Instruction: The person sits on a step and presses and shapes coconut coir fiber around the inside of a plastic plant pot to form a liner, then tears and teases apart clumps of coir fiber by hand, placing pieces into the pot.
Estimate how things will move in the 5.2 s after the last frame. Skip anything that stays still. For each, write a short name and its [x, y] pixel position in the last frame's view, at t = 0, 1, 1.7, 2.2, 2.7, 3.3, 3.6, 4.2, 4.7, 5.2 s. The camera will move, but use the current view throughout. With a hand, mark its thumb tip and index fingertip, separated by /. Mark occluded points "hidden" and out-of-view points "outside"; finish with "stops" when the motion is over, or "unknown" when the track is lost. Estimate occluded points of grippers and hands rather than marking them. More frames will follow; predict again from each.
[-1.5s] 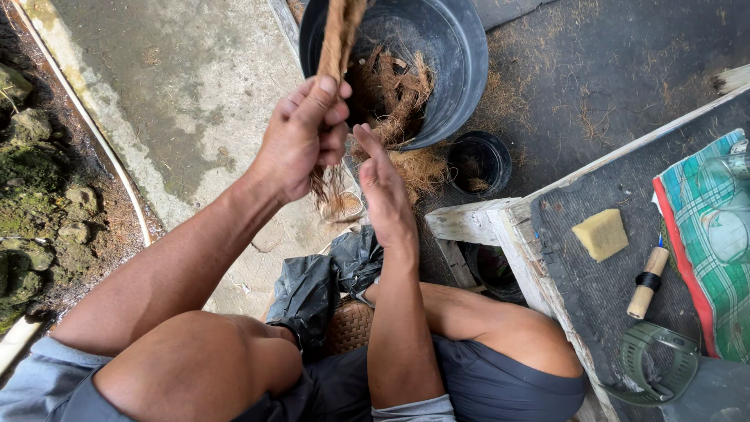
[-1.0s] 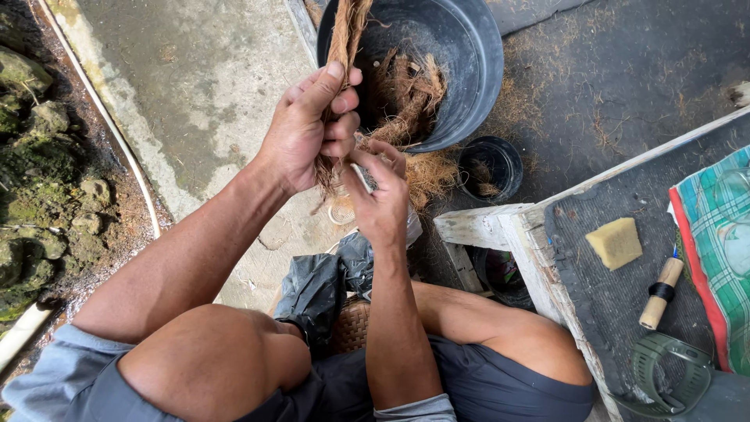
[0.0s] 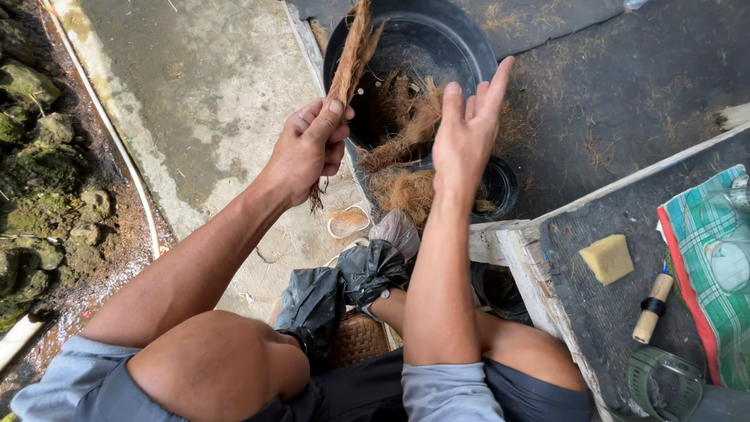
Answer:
long strip of brown coconut coir fiber: [341, 94] [388, 141] [384, 148] [376, 131] [378, 140] [373, 137] [365, 125] [368, 117] [372, 124] [375, 121]
left hand: [344, 95]/[354, 115] [383, 159]/[387, 167] [384, 159]/[388, 148] [375, 151]/[380, 144] [377, 152]/[383, 141] [372, 142]/[375, 133] [366, 128]/[365, 123] [370, 128]/[372, 123] [369, 130]/[375, 130] [375, 135]/[367, 118]
right hand: [457, 67]/[506, 46] [402, 121]/[390, 112] [395, 130]/[401, 121] [380, 134]/[385, 114] [386, 139]/[385, 132] [380, 143]/[390, 128] [369, 140]/[376, 124] [361, 146]/[375, 119] [365, 146]/[376, 121] [372, 148]/[380, 122]

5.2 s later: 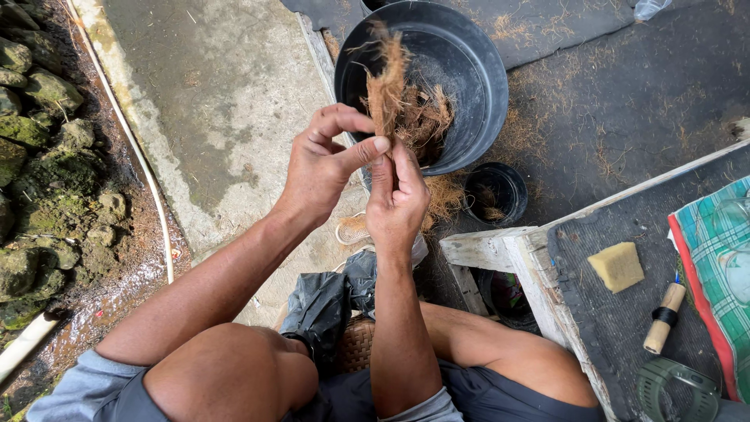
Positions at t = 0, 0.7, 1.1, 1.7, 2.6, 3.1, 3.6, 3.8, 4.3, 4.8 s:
long strip of brown coconut coir fiber: [383, 127] [392, 145] [382, 144] [383, 143] [389, 147] [373, 146] [378, 169] [380, 169] [388, 164] [390, 161]
left hand: [384, 140]/[376, 124] [381, 142]/[393, 135] [378, 141]/[375, 139] [381, 141]/[379, 142] [380, 152]/[390, 137] [373, 137]/[371, 137] [388, 160]/[387, 156] [388, 162]/[390, 156] [385, 165]/[397, 151] [376, 174]/[395, 145]
right hand: [380, 153]/[389, 128] [394, 166]/[376, 148] [387, 166]/[366, 164] [394, 155]/[363, 165] [402, 173]/[373, 175] [380, 162]/[383, 145] [399, 157]/[403, 138] [399, 158]/[405, 145] [402, 158]/[404, 160] [396, 159]/[396, 156]

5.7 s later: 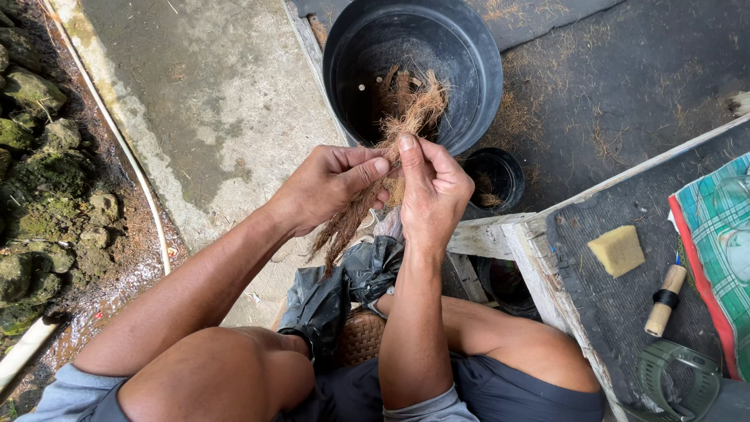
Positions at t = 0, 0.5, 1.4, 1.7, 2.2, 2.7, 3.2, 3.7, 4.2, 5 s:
long strip of brown coconut coir fiber: [380, 173] [376, 171] [346, 134] [345, 134] [337, 133] [342, 140] [338, 142] [330, 137] [375, 161] [372, 172]
left hand: [384, 165]/[399, 166] [388, 171]/[390, 182] [340, 108]/[356, 108] [342, 109]/[356, 110] [338, 106]/[347, 112] [346, 114]/[356, 120] [345, 113]/[354, 120] [342, 110]/[350, 117] [370, 170]/[372, 158] [374, 185]/[381, 183]
right hand: [406, 140]/[404, 137] [398, 143]/[398, 139] [339, 155]/[357, 143] [347, 153]/[356, 143] [336, 148]/[339, 147] [349, 147]/[351, 140] [342, 145]/[342, 137] [334, 154]/[337, 135] [399, 155]/[414, 125] [408, 162]/[414, 147]

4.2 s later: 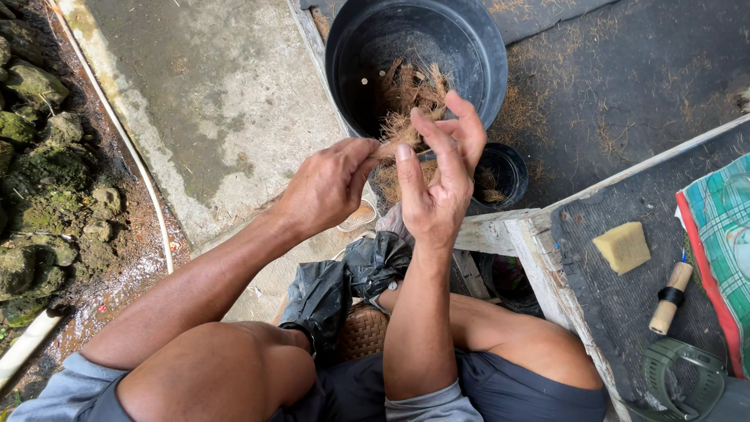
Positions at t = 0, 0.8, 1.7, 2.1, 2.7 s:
long strip of brown coconut coir fiber: [377, 155] [374, 167] [366, 170] [366, 172] [361, 176]
left hand: [373, 165]/[374, 152] [376, 179]/[383, 177] [377, 176]/[396, 137] [377, 173]/[396, 138] [373, 165]/[392, 131]
right hand: [402, 149]/[418, 118] [411, 156]/[417, 141] [399, 154]/[406, 145] [397, 155]/[401, 145] [391, 156]/[393, 138]

